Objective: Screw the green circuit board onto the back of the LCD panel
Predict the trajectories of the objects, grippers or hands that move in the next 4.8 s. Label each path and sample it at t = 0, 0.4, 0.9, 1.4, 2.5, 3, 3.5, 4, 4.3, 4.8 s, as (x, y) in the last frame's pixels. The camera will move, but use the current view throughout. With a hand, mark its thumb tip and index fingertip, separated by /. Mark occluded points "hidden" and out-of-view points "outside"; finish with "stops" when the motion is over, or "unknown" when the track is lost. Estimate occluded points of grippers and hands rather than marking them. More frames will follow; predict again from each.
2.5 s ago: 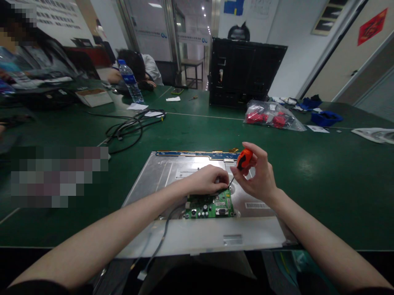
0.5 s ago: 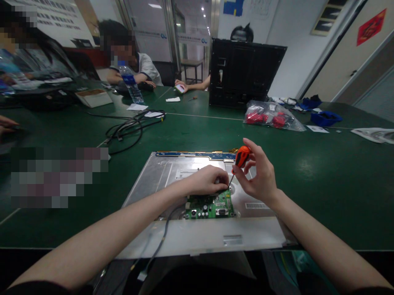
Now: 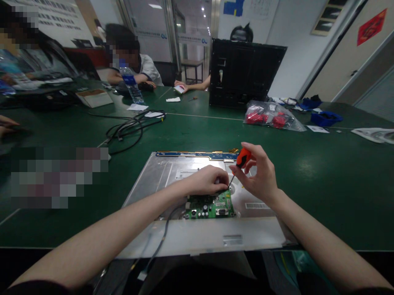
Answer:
left hand: (225, 188)/(225, 190) (225, 189)/(225, 190) (225, 189)/(225, 190) (225, 188)/(225, 190) (225, 188)/(227, 190) (224, 189)/(226, 191) (224, 188)/(226, 190) (226, 188)/(228, 190) (226, 188)/(227, 190) (228, 181)/(226, 188)
right hand: (233, 166)/(240, 145) (236, 166)/(239, 145) (235, 165)/(239, 143) (233, 166)/(241, 140) (238, 167)/(243, 142) (235, 165)/(245, 136) (236, 166)/(240, 142) stops

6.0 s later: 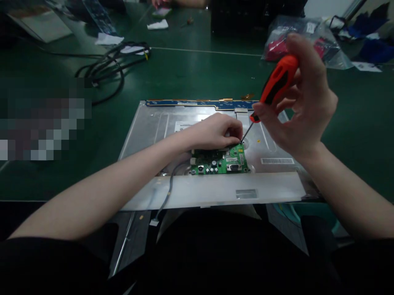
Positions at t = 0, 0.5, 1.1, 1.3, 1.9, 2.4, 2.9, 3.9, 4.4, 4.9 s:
right hand: (251, 112)/(280, 51) (247, 120)/(288, 48) (256, 110)/(294, 50) (249, 114)/(288, 50) (252, 112)/(288, 54) (258, 108)/(297, 41) (252, 109)/(282, 48) (253, 109)/(295, 41) (256, 107)/(281, 43) (261, 111)/(292, 45)

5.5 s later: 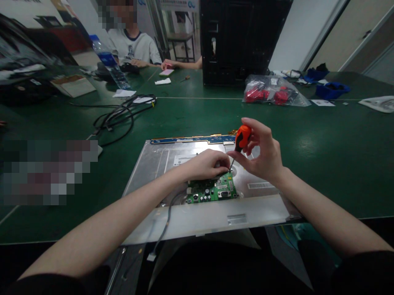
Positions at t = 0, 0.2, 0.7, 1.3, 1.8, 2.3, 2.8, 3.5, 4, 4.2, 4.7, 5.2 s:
right hand: (231, 152)/(241, 122) (234, 149)/(242, 119) (232, 151)/(239, 121) (237, 150)/(250, 122) (234, 148)/(240, 119) (233, 150)/(239, 119) (238, 149)/(245, 117) (237, 148)/(242, 117) (233, 148)/(241, 119) (232, 149)/(242, 118) (235, 148)/(242, 119) (239, 151)/(242, 118)

